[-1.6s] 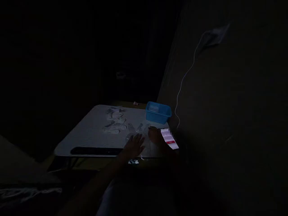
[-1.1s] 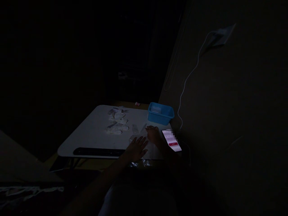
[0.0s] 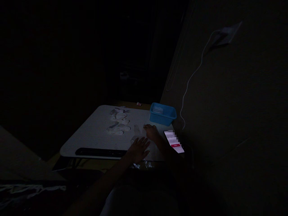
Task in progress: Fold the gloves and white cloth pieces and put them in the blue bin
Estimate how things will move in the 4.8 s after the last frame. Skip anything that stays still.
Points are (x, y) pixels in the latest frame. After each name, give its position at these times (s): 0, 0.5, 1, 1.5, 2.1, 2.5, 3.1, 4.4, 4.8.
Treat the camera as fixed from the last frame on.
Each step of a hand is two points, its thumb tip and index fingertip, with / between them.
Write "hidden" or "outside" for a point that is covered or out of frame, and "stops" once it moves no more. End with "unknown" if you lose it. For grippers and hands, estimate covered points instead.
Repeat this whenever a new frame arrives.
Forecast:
left hand: (149, 152)/(150, 143) (149, 152)/(151, 143) (149, 152)/(151, 143) (149, 152)/(150, 143) (149, 152)/(150, 143) (149, 152)/(150, 143) (149, 145)/(150, 137) (134, 131)/(134, 123) (136, 138)/(140, 136)
right hand: (147, 131)/(143, 128) (152, 133)/(145, 127) (148, 132)/(142, 128) (142, 132)/(136, 128) (157, 139)/(151, 134) (155, 131)/(151, 127) (154, 142)/(150, 136) stops

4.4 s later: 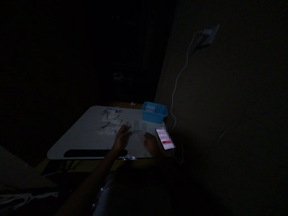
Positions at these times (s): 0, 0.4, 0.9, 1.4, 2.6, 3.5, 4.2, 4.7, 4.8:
left hand: (125, 130)/(125, 122) (127, 137)/(131, 135) (139, 138)/(140, 136) (139, 138)/(140, 134) (129, 136)/(130, 135) (130, 142)/(130, 134) (130, 142)/(130, 136) (129, 141)/(131, 135) (130, 140)/(131, 133)

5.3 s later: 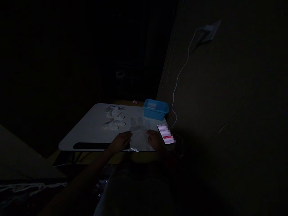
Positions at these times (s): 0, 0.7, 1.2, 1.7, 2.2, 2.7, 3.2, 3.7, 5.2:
left hand: (130, 140)/(133, 135) (130, 141)/(132, 133) (132, 147)/(133, 133) (130, 151)/(135, 148) (130, 150)/(132, 140) (129, 144)/(133, 142) (130, 136)/(131, 137) (128, 133)/(129, 131) (128, 136)/(130, 135)
right hand: (150, 137)/(145, 132) (151, 137)/(146, 131) (151, 138)/(146, 132) (150, 156)/(149, 140) (148, 145)/(144, 145) (149, 141)/(147, 143) (148, 131)/(148, 136) (150, 137)/(150, 131) (146, 138)/(147, 130)

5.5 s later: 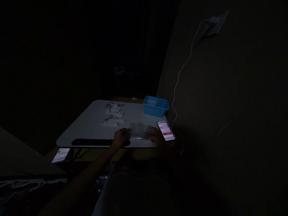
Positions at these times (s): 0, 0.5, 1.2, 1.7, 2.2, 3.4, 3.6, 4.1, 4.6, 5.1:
left hand: (128, 133)/(130, 132) (129, 134)/(131, 132) (129, 134)/(131, 132) (131, 134)/(132, 132) (130, 134)/(132, 132) (129, 134)/(130, 132) (130, 132)/(130, 130) (136, 138)/(136, 130) (136, 137)/(138, 131) (141, 138)/(143, 132)
right hand: (148, 135)/(147, 127) (152, 136)/(152, 129) (151, 136)/(152, 129) (152, 138)/(154, 131) unknown

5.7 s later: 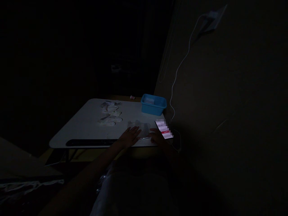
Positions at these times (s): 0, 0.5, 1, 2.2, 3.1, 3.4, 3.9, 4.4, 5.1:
left hand: (139, 138)/(141, 131) (139, 138)/(141, 131) (139, 138)/(140, 131) (137, 132)/(138, 127) (139, 135)/(139, 129) (139, 136)/(139, 129) (134, 134)/(134, 129) (140, 133)/(141, 127) (139, 134)/(140, 128)
right hand: (148, 135)/(148, 130) (149, 137)/(149, 132) (141, 131)/(140, 125) (140, 132)/(142, 126) (139, 133)/(140, 127) (142, 132)/(144, 126) (142, 132)/(144, 125) (142, 132)/(144, 126) (141, 132)/(140, 126)

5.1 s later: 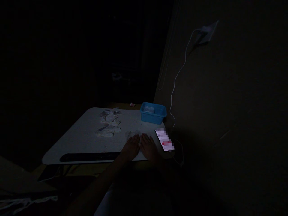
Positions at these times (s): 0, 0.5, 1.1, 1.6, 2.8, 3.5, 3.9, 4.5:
left hand: (139, 145)/(140, 138) (139, 145)/(138, 137) (138, 146)/(139, 138) (139, 149)/(139, 142) (139, 149)/(139, 140) (139, 149)/(139, 141) (135, 143)/(134, 137) (134, 141)/(133, 135)
right hand: (140, 144)/(140, 136) (141, 143)/(143, 135) (141, 143)/(143, 136) (138, 144)/(135, 139) (144, 140)/(145, 134) (140, 147)/(142, 138) stops

